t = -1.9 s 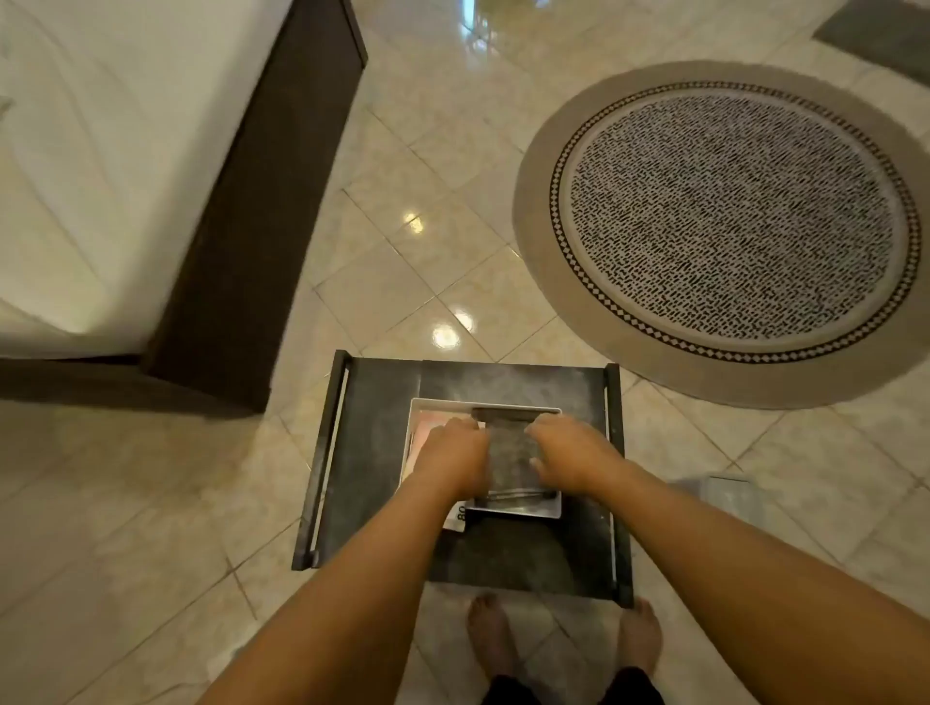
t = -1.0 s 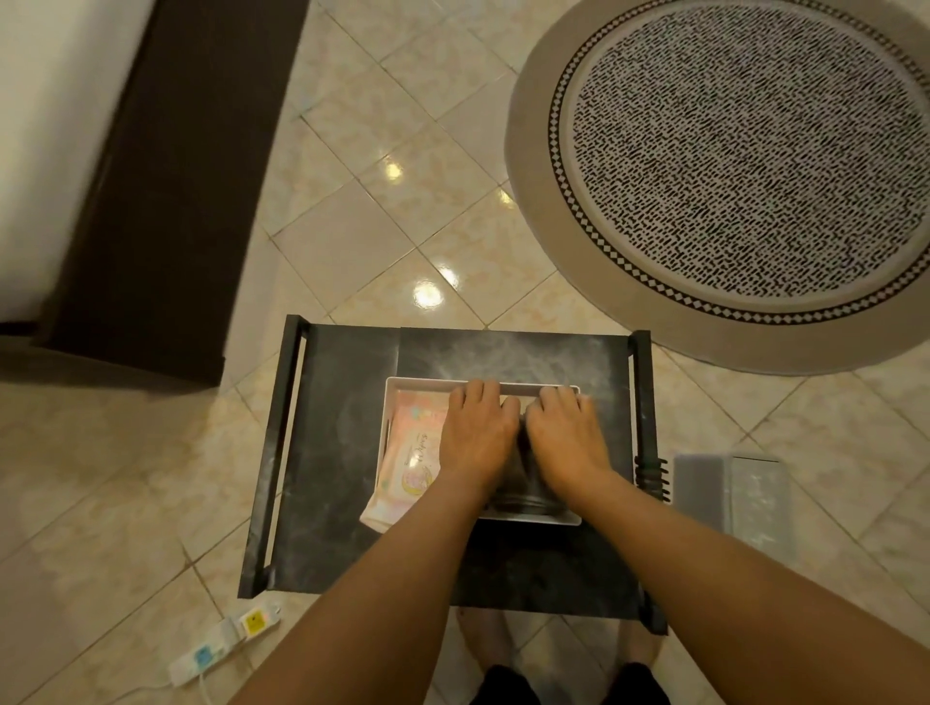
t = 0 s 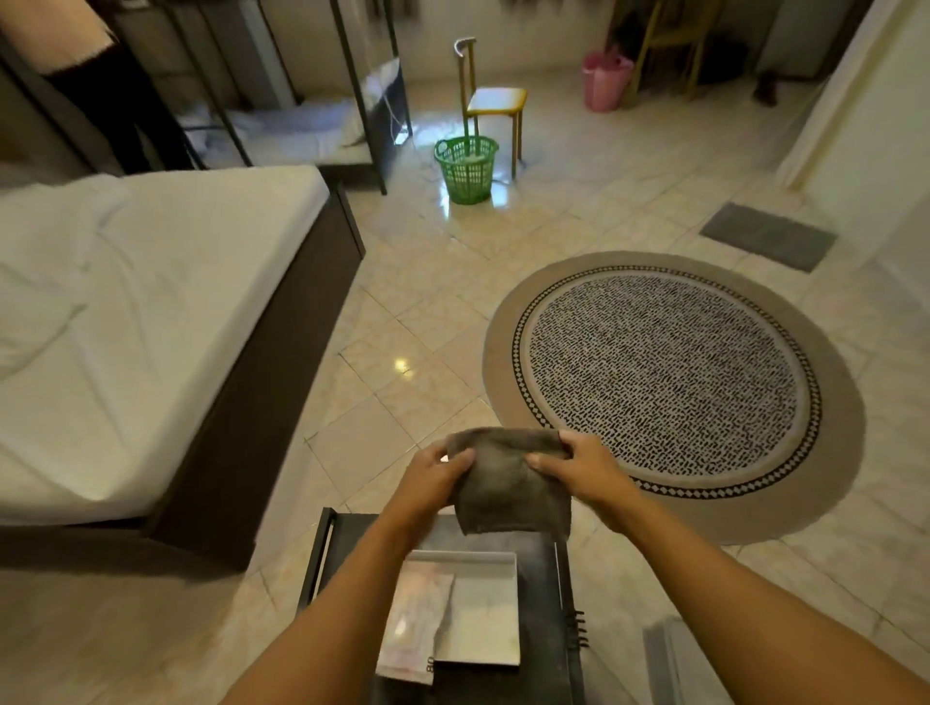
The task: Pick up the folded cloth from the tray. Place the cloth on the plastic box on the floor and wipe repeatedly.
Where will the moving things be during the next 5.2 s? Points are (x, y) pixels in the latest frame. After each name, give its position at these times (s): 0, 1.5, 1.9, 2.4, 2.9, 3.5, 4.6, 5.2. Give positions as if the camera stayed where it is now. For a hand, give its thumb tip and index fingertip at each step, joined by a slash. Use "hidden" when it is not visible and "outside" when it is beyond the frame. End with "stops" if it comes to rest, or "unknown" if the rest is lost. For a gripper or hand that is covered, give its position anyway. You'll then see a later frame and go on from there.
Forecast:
folded grey cloth: (509, 480) (692, 492) (676, 528) (699, 638) outside outside (691, 688) outside
grey lidded plastic box: (686, 669) (686, 669) (686, 669) (686, 669) (686, 669) (686, 669) (686, 669) outside
left hand: (475, 448)/(479, 446) (682, 515)/(649, 445) (663, 548)/(643, 487) (682, 659)/(666, 592) outside outside/(697, 661) outside/(677, 653) outside/(706, 664)
right hand: (526, 456)/(523, 444) (732, 521)/(699, 448) (705, 554)/(683, 493) (735, 668)/(706, 599) outside outside/(740, 671) (712, 695)/(711, 648) outside/(708, 658)

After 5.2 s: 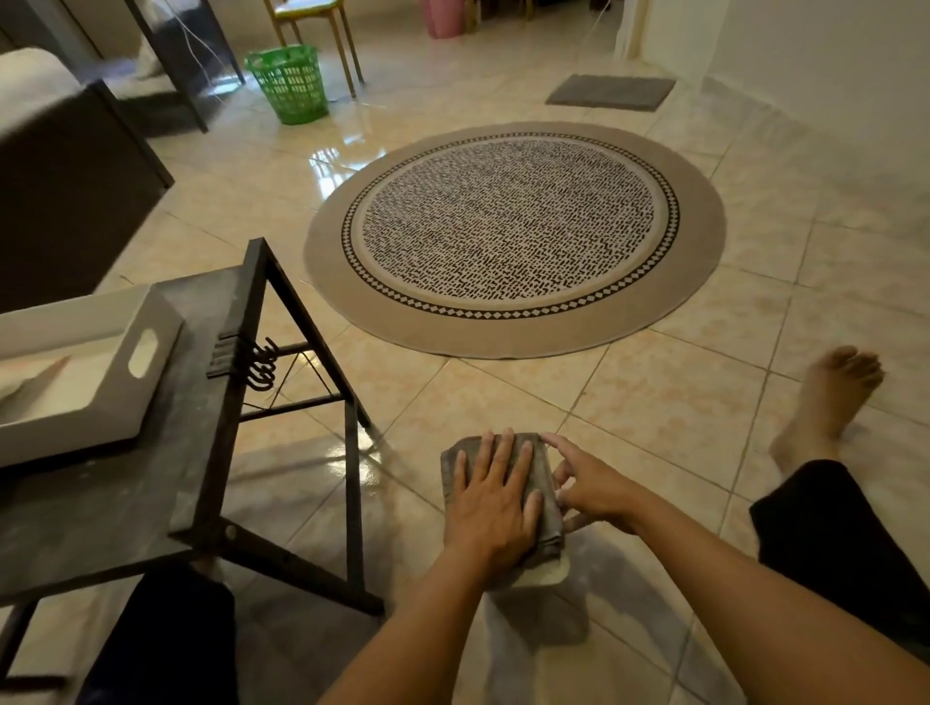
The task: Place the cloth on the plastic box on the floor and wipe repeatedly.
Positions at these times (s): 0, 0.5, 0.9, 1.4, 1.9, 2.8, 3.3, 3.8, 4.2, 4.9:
folded grey cloth: (503, 499) (503, 504) (500, 505) (494, 507) (495, 511) (493, 527) (498, 538) (493, 538) (494, 532) (501, 518)
grey lidded plastic box: (535, 573) (535, 575) (533, 579) (540, 573) (549, 556) (543, 526) (544, 522) (499, 458) (500, 454) (497, 448)
left hand: (540, 489)/(525, 436) (536, 487)/(525, 438) (532, 483)/(524, 434) (520, 485)/(504, 435) (524, 489)/(505, 439) (522, 507)/(507, 454) (538, 523)/(526, 470) (541, 526)/(524, 470) (545, 517)/(521, 463) (537, 505)/(531, 455)

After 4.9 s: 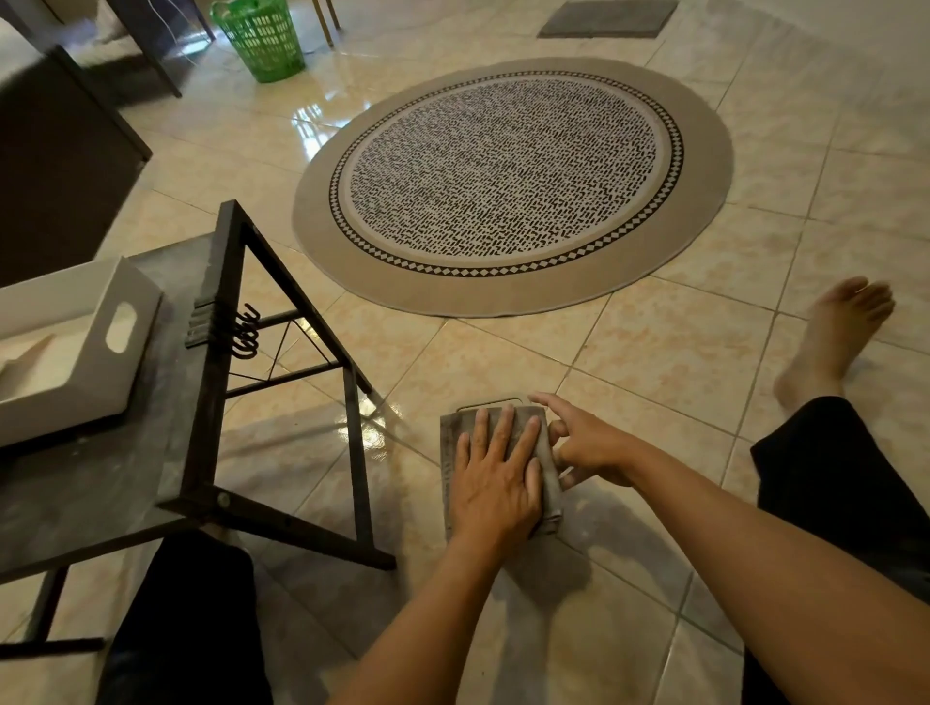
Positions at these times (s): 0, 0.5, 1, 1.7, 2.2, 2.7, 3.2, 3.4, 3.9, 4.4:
folded grey cloth: (501, 471) (490, 456) (481, 454) (492, 478) (495, 479) (480, 476) (469, 467) (485, 464) (479, 454) (461, 455)
grey lidded plastic box: (497, 404) (533, 521) (531, 512) (487, 408) (519, 407) (536, 423) (543, 450) (552, 457) (544, 444) (527, 443)
left hand: (536, 456)/(529, 407) (521, 435)/(508, 387) (507, 432)/(492, 385) (530, 457)/(513, 409) (528, 450)/(506, 403) (525, 467)/(518, 413) (515, 461)/(512, 410) (534, 447)/(522, 396) (514, 430)/(495, 383) (496, 432)/(470, 388)
right hand: (554, 467)/(524, 395) (547, 459)/(516, 392) (543, 458)/(518, 395) (547, 454)/(519, 392) (552, 463)/(535, 398) (554, 404)/(551, 378) (546, 416)/(517, 384) (543, 423)/(523, 392) (551, 435)/(530, 397) (552, 434)/(529, 397)

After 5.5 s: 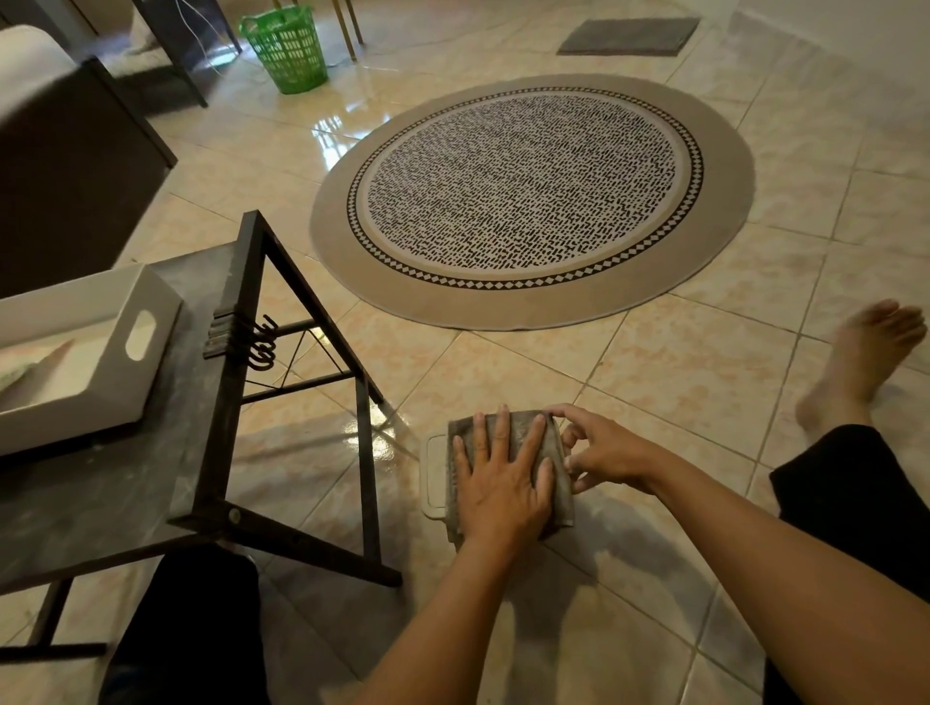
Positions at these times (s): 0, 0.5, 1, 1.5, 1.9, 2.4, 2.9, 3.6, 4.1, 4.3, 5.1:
folded grey cloth: (509, 475) (503, 476) (504, 472) (503, 493) (496, 473) (488, 472) (517, 480) (501, 478) (495, 474) (500, 472) (501, 481)
grey lidded plastic box: (437, 477) (436, 479) (436, 478) (437, 475) (557, 465) (550, 462) (449, 474) (496, 422) (556, 457) (567, 486) (568, 492)
left hand: (547, 458)/(534, 408) (538, 456)/(521, 407) (540, 451)/(528, 401) (548, 486)/(529, 432) (532, 452)/(517, 404) (524, 446)/(503, 400) (565, 464)/(561, 415) (544, 466)/(523, 416) (532, 455)/(515, 409) (537, 444)/(520, 401) (542, 462)/(531, 413)
right hand: (569, 467)/(537, 414) (567, 464)/(540, 415) (571, 469)/(541, 416) (570, 474)/(541, 416) (572, 476)/(542, 416) (573, 473)/(541, 413) (573, 477)/(538, 416) (563, 463)/(551, 413) (566, 426)/(543, 409) (576, 477)/(557, 431) (532, 413)/(508, 394)

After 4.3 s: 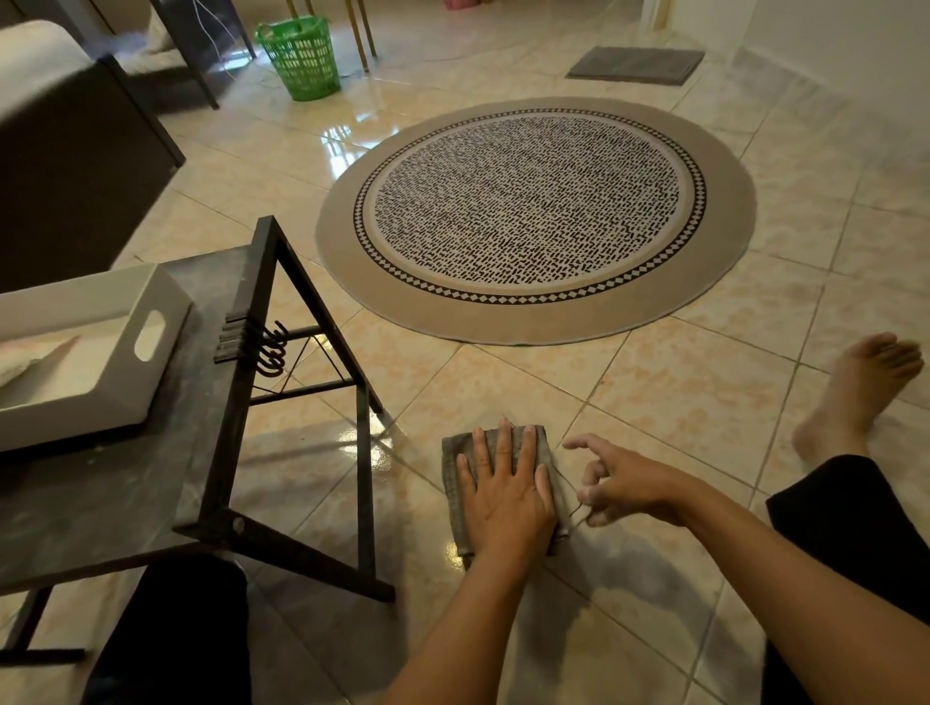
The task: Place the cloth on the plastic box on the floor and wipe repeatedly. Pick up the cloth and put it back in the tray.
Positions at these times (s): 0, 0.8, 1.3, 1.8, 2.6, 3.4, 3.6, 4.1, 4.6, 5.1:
folded grey cloth: (503, 488) (504, 498) (518, 506) (523, 485) (519, 510) (525, 490) (502, 459) (531, 481) (530, 466) (482, 441)
grey lidded plastic box: (570, 506) (571, 513) (579, 528) (555, 563) (514, 434) (516, 423) (539, 526) (523, 413) (543, 542) (529, 471)
left hand: (541, 462)/(525, 418) (546, 480)/(536, 430) (545, 490)/(540, 439) (559, 463)/(544, 412) (555, 498)/(537, 444) (558, 468)/(543, 417) (528, 436)/(512, 392) (566, 459)/(544, 410) (497, 443)/(483, 471) (471, 405)/(468, 408)
right hand: (579, 497)/(560, 450) (536, 430)/(512, 409) (573, 462)/(553, 422) (566, 463)/(545, 422) (562, 464)/(539, 418) (562, 462)/(536, 418) (563, 463)/(537, 414) (577, 452)/(551, 408) (571, 444)/(551, 401) (543, 380)/(551, 356)

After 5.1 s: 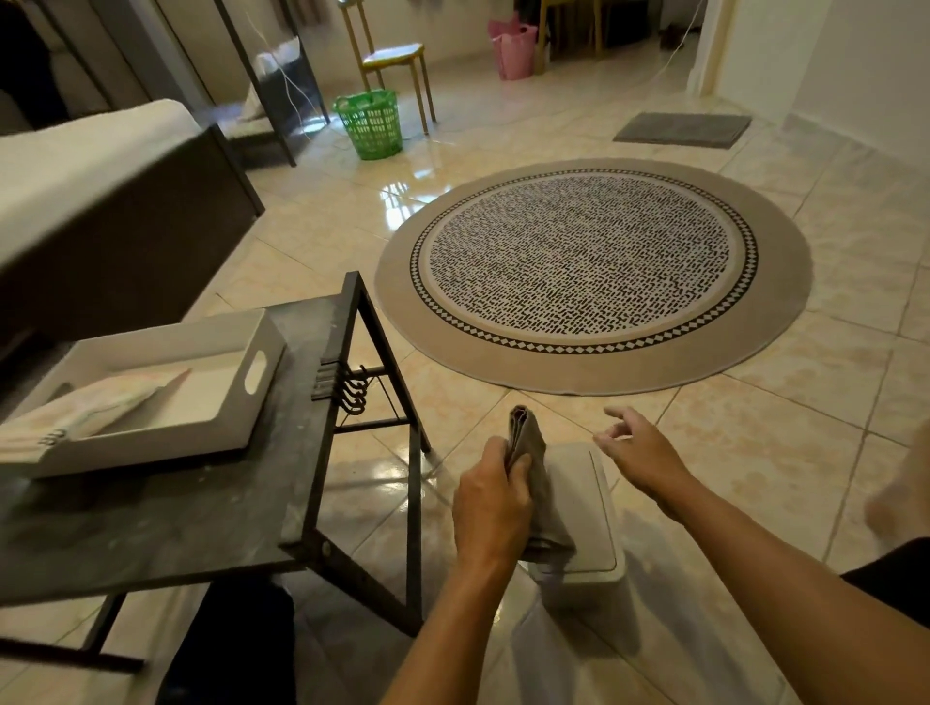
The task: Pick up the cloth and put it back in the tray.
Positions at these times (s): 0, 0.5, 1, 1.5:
folded grey cloth: (536, 487) (387, 392) (149, 339) (178, 385)
left hand: (527, 451)/(523, 453) (325, 354)/(328, 356) (89, 320)/(83, 338) (159, 354)/(132, 332)
right hand: (594, 430)/(602, 406) (418, 388)/(400, 304) (170, 338)/(165, 287) (185, 367)/(184, 354)

